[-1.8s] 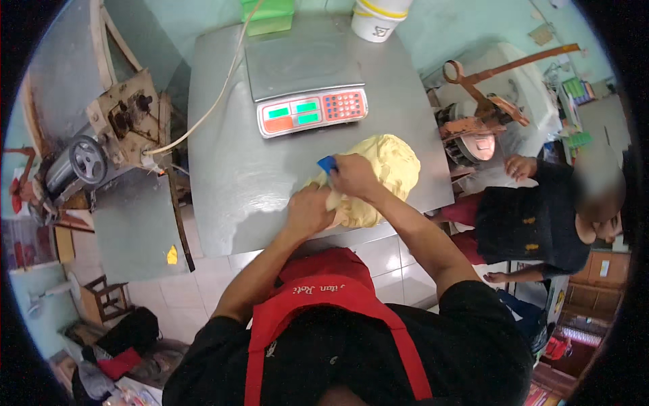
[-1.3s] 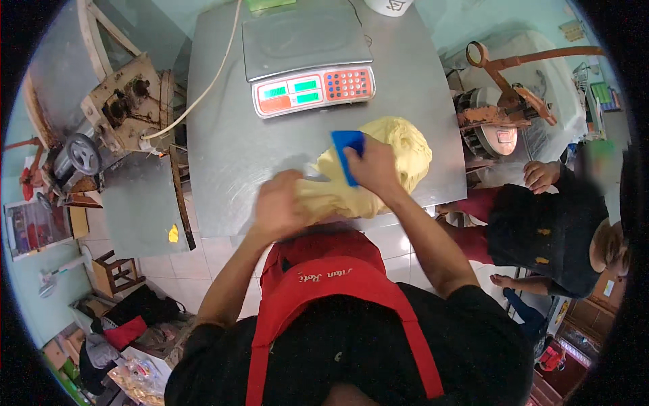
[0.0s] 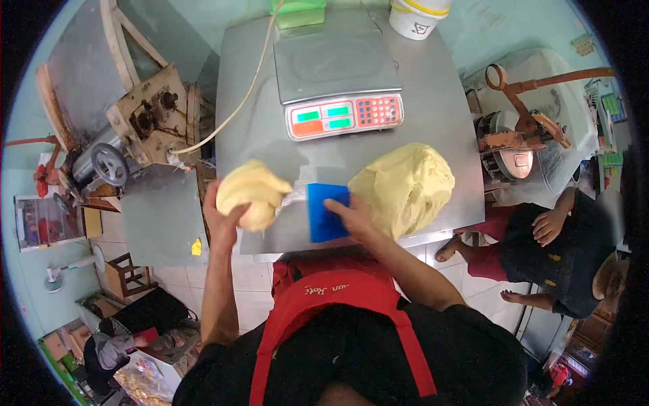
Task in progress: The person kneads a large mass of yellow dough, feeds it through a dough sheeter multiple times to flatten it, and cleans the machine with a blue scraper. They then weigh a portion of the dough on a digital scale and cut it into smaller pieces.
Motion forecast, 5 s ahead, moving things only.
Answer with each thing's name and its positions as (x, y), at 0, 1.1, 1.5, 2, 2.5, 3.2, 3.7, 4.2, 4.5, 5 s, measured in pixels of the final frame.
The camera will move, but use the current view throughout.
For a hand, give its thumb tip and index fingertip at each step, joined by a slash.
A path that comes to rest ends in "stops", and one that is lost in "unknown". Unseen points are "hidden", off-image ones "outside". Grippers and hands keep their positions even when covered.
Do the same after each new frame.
blue plastic dough scraper: (328, 211) (407, 213) (392, 214) (366, 179) (357, 169) (416, 207) (403, 228) (376, 226) (367, 226) (379, 228)
yellow dough portion: (251, 193) (328, 61) stops
small yellow dough piece: hidden hidden hidden (346, 193) (301, 73) hidden hidden hidden hidden hidden
left hand: (249, 203)/(231, 177) (365, 198)/(361, 167) (364, 186)/(363, 173) (337, 205)/(338, 198) (312, 73)/(292, 50) (369, 240)/(381, 213) (368, 230)/(376, 219) (349, 230)/(354, 221) (351, 231)/(351, 221) (343, 229)/(346, 221)
right hand: (327, 201)/(326, 199) (409, 207)/(409, 206) (393, 209)/(401, 204) (364, 184)/(373, 186) (355, 161)/(364, 160) (419, 204)/(423, 203) (403, 226)/(411, 225) (373, 225)/(385, 222) (366, 224)/(378, 222) (378, 226)/(388, 228)

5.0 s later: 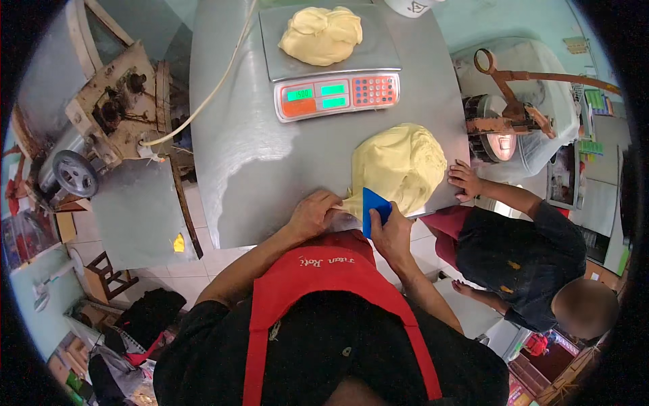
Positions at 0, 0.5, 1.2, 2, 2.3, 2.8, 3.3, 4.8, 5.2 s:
blue plastic dough scraper: (374, 211) (346, 190) (380, 196) (398, 208) (401, 200) (338, 180) (353, 191) (404, 180) (404, 180)
yellow dough portion: (320, 36) (320, 36) (320, 36) (320, 36) (320, 36) (320, 36) (320, 36) (314, 26) (369, 8)
small yellow dough piece: (348, 207) (331, 200) hidden hidden hidden hidden hidden hidden hidden
left hand: (334, 213)/(338, 204) (321, 208)/(324, 198) (351, 85)/(325, 38) (364, 204)/(366, 191) (350, 202)/(355, 193) (324, 185)/(323, 179) (323, 67)/(313, 47) (295, 85)/(298, 71) (309, 76)/(312, 54)
right hand: (374, 210)/(384, 211) (345, 188)/(358, 187) (377, 192)/(386, 189) (397, 203)/(405, 203) (398, 194)/(407, 190) (334, 180)/(347, 178) (353, 188)/(364, 183) (312, 42)/(314, 10) (402, 5)/outside

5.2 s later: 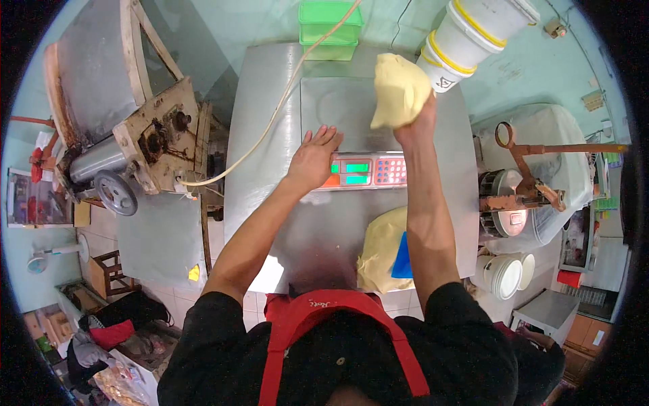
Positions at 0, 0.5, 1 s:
yellow dough portion: (400, 90) (329, 225) (260, 244)
left hand: (338, 153)/(344, 132) (304, 213)/(334, 209) (218, 246)/(234, 226)
right hand: (429, 90)/(412, 79) (355, 219)/(362, 189) (257, 261)/(254, 253)

